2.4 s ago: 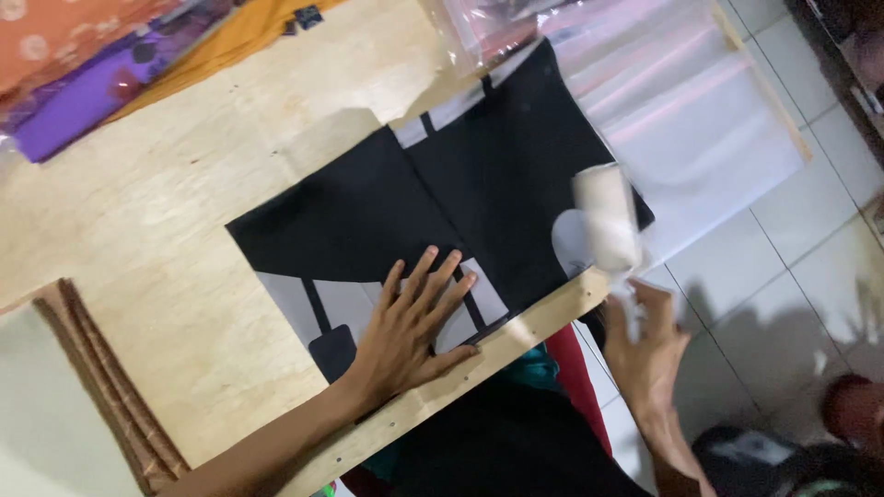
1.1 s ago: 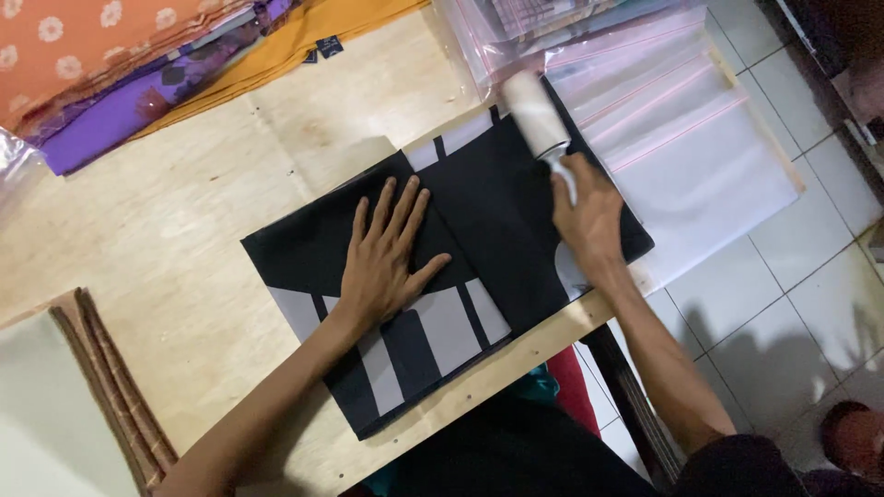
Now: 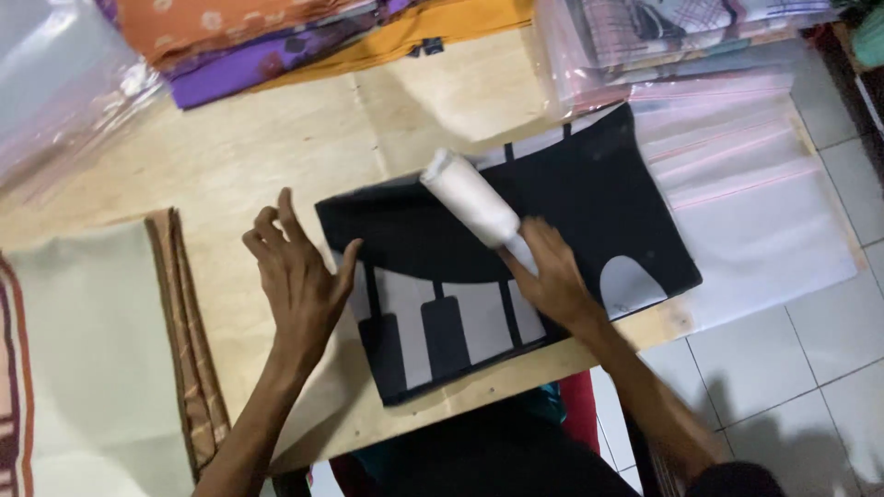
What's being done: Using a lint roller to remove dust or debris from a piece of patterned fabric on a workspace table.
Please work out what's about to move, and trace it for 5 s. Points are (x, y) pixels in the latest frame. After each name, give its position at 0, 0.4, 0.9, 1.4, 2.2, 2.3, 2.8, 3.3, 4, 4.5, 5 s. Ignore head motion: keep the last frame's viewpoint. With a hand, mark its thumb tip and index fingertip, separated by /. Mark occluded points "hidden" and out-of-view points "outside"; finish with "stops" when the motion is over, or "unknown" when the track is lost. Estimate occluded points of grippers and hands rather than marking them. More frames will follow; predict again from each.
white lint roller: (483, 214) (272, 186) (213, 212) (136, 189) (441, 358) (458, 350) (488, 345) (646, 333) (392, 226) (445, 247) (431, 277)
black and grey patterned fabric: (504, 255) (502, 259) (465, 272) (395, 293) stops
left hand: (356, 242)/(280, 193) (362, 267)/(319, 257) (322, 321)/(311, 300) (228, 344)/(184, 322) (420, 364)/(421, 284) (419, 366)/(420, 282) (418, 364)/(423, 284) (419, 366)/(422, 289) (380, 243)/(346, 179) (366, 209)/(367, 189) (353, 200)/(346, 190)
right hand: (499, 247)/(509, 246) (343, 201)/(310, 181) (298, 218)/(283, 217) (195, 237)/(182, 205) (456, 422)/(450, 411) (476, 414)/(469, 401) (505, 427)/(484, 413) (630, 394)/(613, 384) (412, 276)/(408, 249) (417, 318)/(430, 312) (418, 351)/(425, 342)

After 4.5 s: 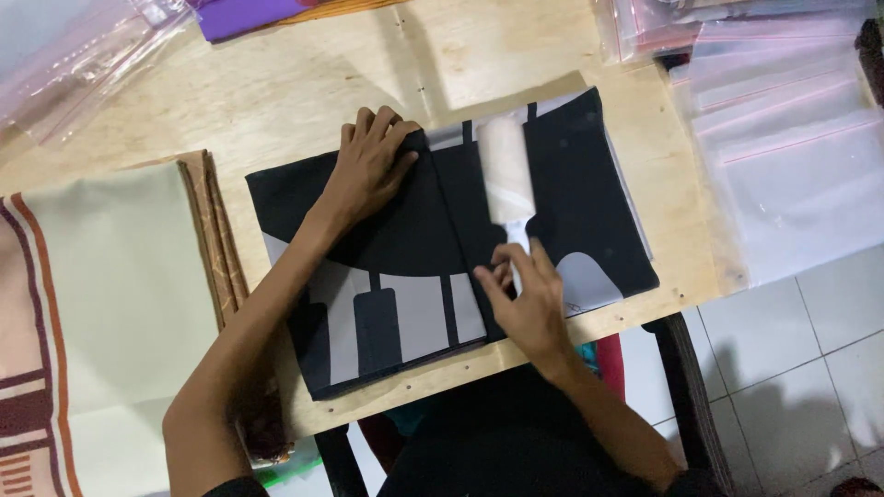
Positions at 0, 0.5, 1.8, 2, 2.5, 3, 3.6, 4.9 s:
white lint roller: (510, 193) (491, 227) (594, 131) (618, 128) (614, 140) (508, 165) (499, 224) (592, 260)
left hand: (418, 156)/(421, 133) (405, 145)/(399, 134) (451, 196)/(438, 140) stops
right hand: (477, 269)/(491, 262) (475, 304)/(484, 294) (599, 180)/(604, 166) (617, 180)/(627, 164) (617, 190)/(622, 175) (525, 212)/(526, 200) (517, 276)/(520, 266) (591, 318)/(604, 306)

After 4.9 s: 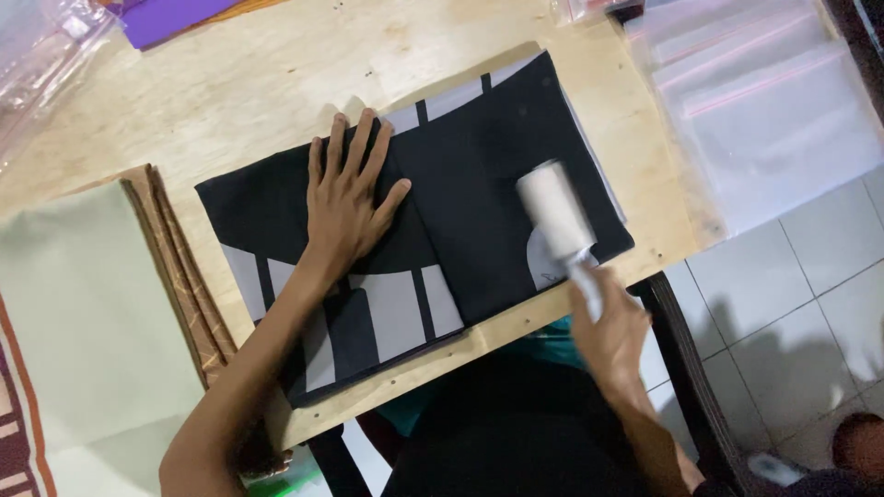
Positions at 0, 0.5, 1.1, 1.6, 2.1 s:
white lint roller: (564, 229) (536, 263) (569, 264) (680, 246) (450, 145)
left hand: (411, 181)/(391, 125) (407, 180)/(392, 126) (412, 183)/(392, 127) (430, 189)/(403, 115) (424, 221)/(385, 158)
right hand: (569, 288)/(581, 274) (554, 329)/(560, 294) (575, 323)/(584, 310) (660, 315)/(688, 305) (500, 164)/(500, 148)

